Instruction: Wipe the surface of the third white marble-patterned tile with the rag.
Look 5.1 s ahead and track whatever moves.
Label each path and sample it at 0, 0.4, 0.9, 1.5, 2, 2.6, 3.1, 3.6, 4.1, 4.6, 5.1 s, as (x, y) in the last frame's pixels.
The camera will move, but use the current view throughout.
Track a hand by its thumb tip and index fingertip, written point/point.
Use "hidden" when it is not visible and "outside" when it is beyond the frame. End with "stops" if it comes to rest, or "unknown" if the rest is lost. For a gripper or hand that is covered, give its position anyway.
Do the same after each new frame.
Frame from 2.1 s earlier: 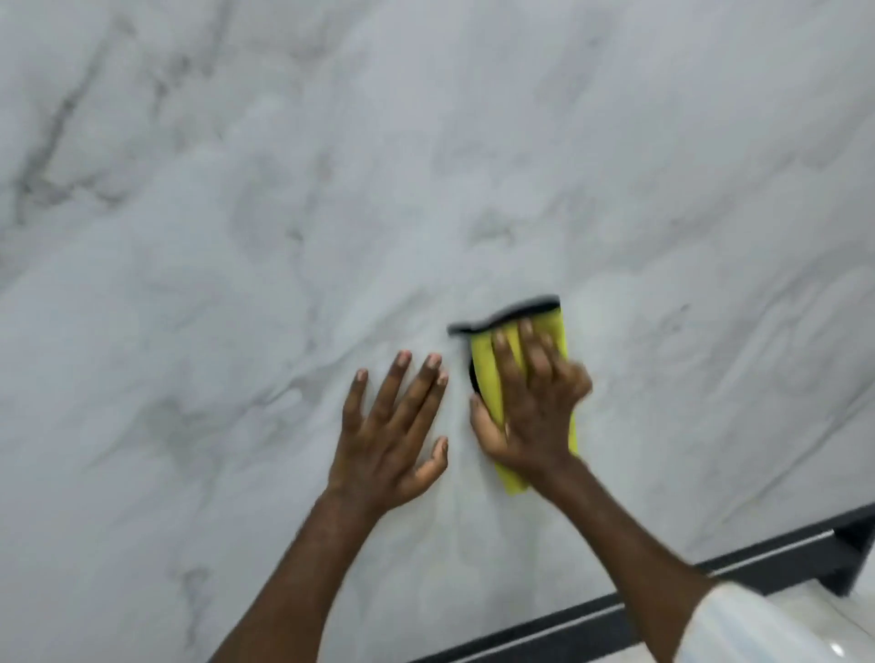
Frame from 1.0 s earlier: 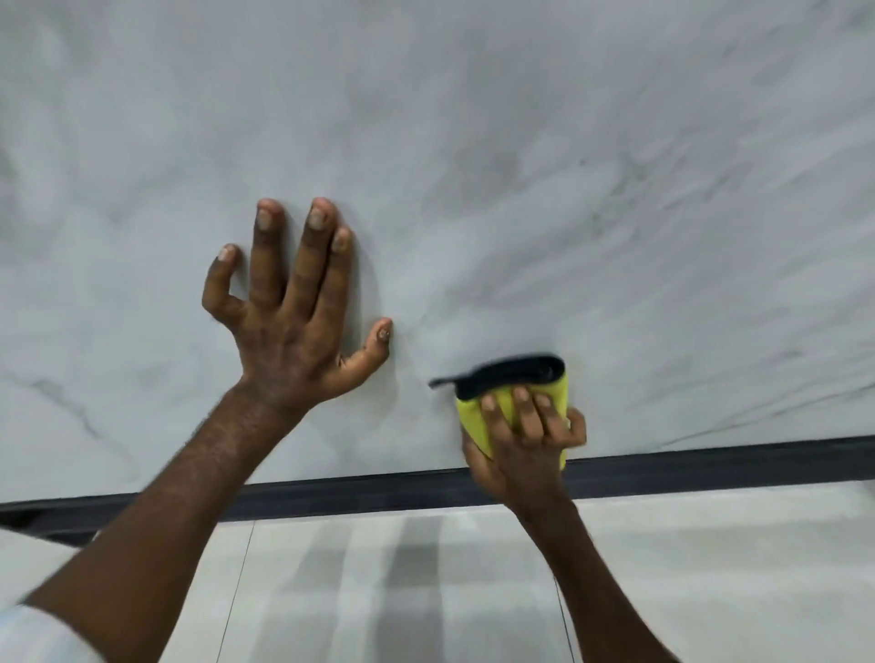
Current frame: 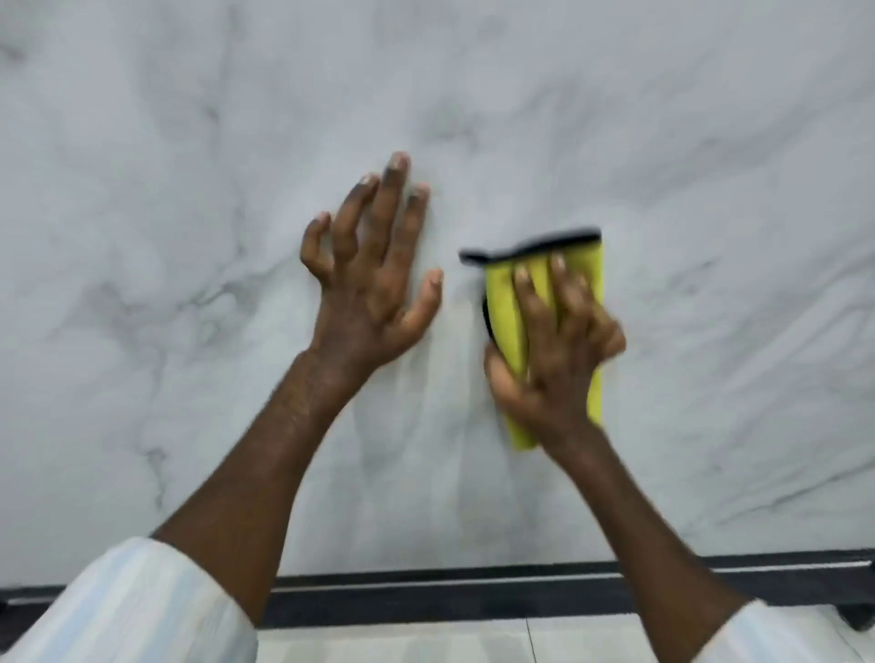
yellow rag with black trim: (545, 338) (563, 364) outside outside (688, 396) (636, 526) (714, 442) (713, 482) (750, 436) (841, 260) outside
left hand: (429, 270)/(412, 198) (419, 263)/(405, 189) (514, 206)/(489, 108) (566, 182)/(561, 76) (571, 359)/(608, 295) (616, 404)/(635, 343) (594, 405)/(619, 347) (600, 399)/(618, 344) (667, 337)/(681, 275) (672, 259)/(673, 181) (685, 158)/(688, 60)
right hand: (489, 351)/(513, 271) (512, 357)/(542, 294) outside outside (635, 374)/(688, 333) (588, 503)/(640, 476) (649, 445)/(711, 400) (655, 495)/(685, 437) (685, 422)/(732, 364) (765, 254)/(830, 179) outside

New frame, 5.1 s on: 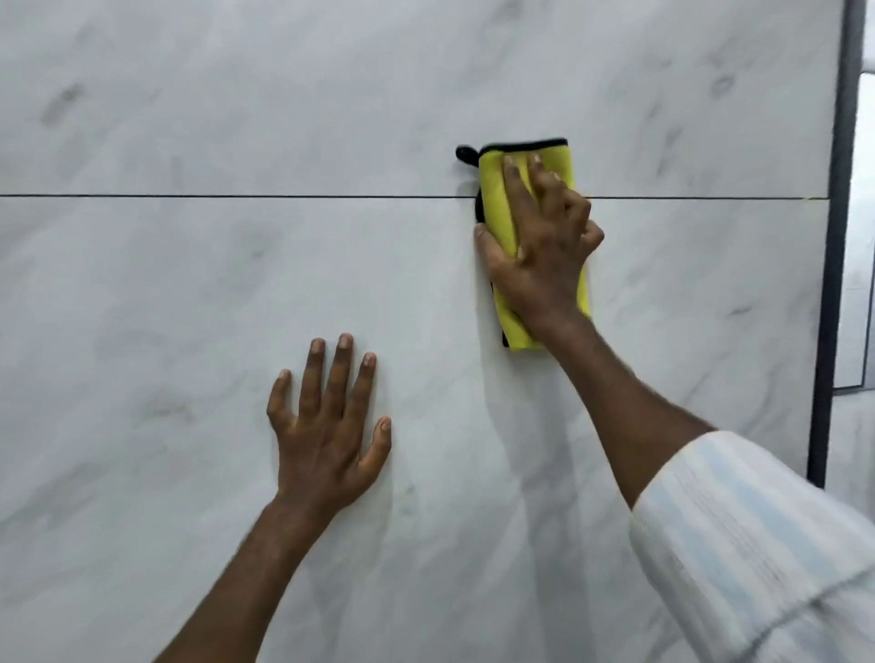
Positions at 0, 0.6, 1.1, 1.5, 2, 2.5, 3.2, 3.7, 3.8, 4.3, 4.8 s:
yellow rag with black trim: (533, 243) (587, 479) (581, 392) (574, 610) (577, 654) outside outside (645, 645) (653, 547) (664, 528) (669, 305)
left hand: (373, 411)/(357, 351) (490, 361)/(495, 296) (497, 362)/(499, 294) (494, 537)/(511, 476) (479, 558)/(493, 498) (553, 580)/(551, 524) (549, 582)/(546, 526) (550, 581)/(550, 527) (548, 582)/(550, 529) (575, 405)/(571, 345) (589, 365)/(588, 301)
right hand: (484, 238)/(512, 175) (539, 446)/(572, 393) (537, 379)/(574, 330) (531, 589)/(566, 544) (532, 646)/(568, 601) outside outside/(638, 643) outside/(616, 585) (605, 541)/(634, 482) (608, 517)/(635, 459) (624, 297)/(654, 241)

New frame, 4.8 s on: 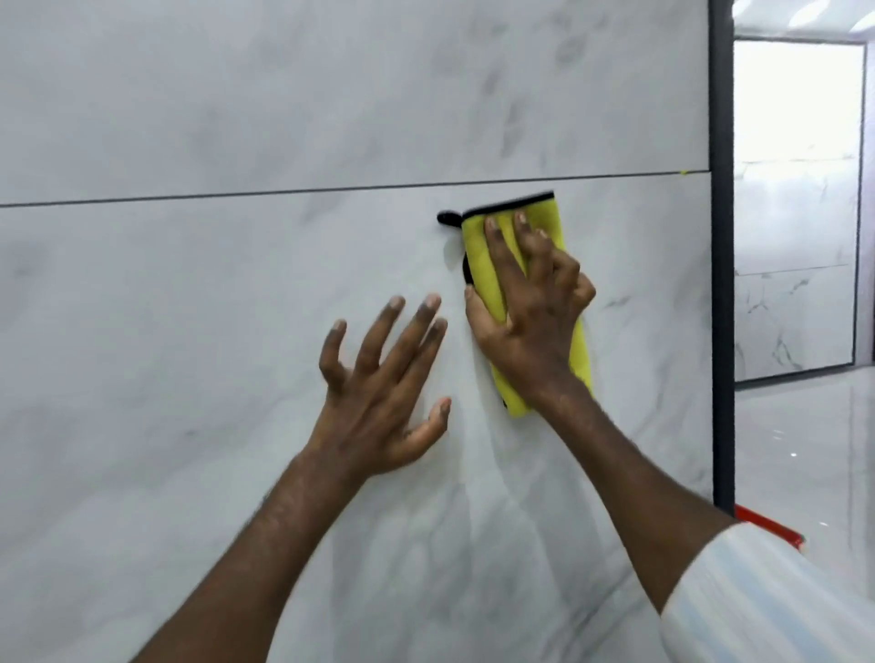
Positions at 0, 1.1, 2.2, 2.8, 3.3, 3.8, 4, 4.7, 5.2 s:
yellow rag with black trim: (524, 301) (605, 301) (661, 307) (649, 562) outside outside outside (705, 450) (697, 265)
left hand: (434, 374)/(424, 302) (526, 378)/(528, 308) (542, 421)/(547, 361) (549, 567)/(561, 504) (606, 608)/(615, 547) (599, 596)/(608, 540) (597, 596)/(606, 540) (602, 432)/(606, 369) (592, 400)/(583, 325)
right hand: (475, 295)/(500, 231) (555, 282)/(585, 223) (607, 305)/(640, 250) (598, 543)/(636, 489) outside outside/(674, 650) outside (658, 446)/(680, 376) (660, 262)/(673, 182)

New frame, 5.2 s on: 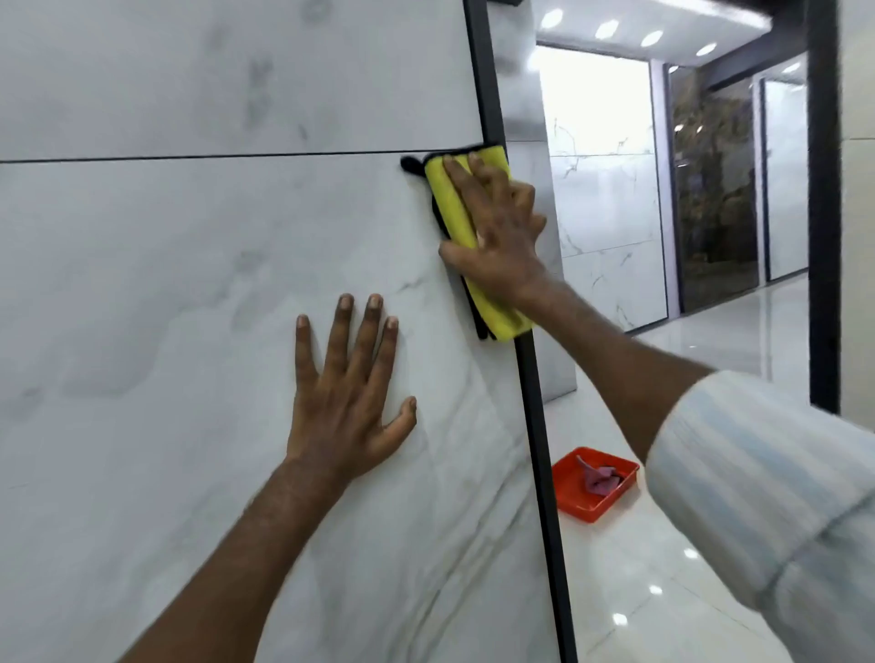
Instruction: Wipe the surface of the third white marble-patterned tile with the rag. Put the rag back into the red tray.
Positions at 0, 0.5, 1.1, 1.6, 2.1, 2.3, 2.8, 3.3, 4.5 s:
yellow rag with black trim: (481, 242) (525, 490) (580, 566) outside hidden hidden hidden hidden outside
left hand: (403, 389)/(380, 313) (408, 391)/(385, 313) (396, 407)/(377, 336) (701, 187)/(700, 185) outside unknown
right hand: (446, 241)/(449, 159) (485, 477)/(512, 421) (572, 505)/(584, 507) outside unknown

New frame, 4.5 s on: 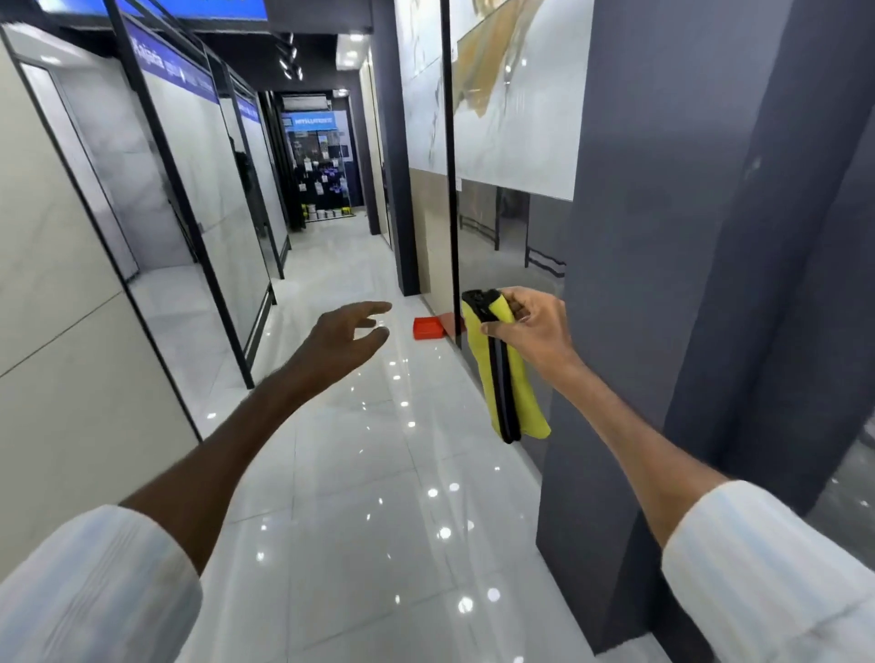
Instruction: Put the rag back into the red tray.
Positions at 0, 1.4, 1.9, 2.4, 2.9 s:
yellow rag with black trim: (502, 365) (412, 249) (404, 258) (410, 270) (415, 286)
left hand: (384, 333)/(390, 309) (384, 235)/(384, 235) (384, 252)/(384, 253) (389, 266)/(389, 267) (398, 282)/(398, 283)
right hand: (481, 333)/(486, 304) (408, 243)/(409, 235) (404, 255)/(405, 250) (411, 270)/(411, 268) (419, 286)/(416, 288)

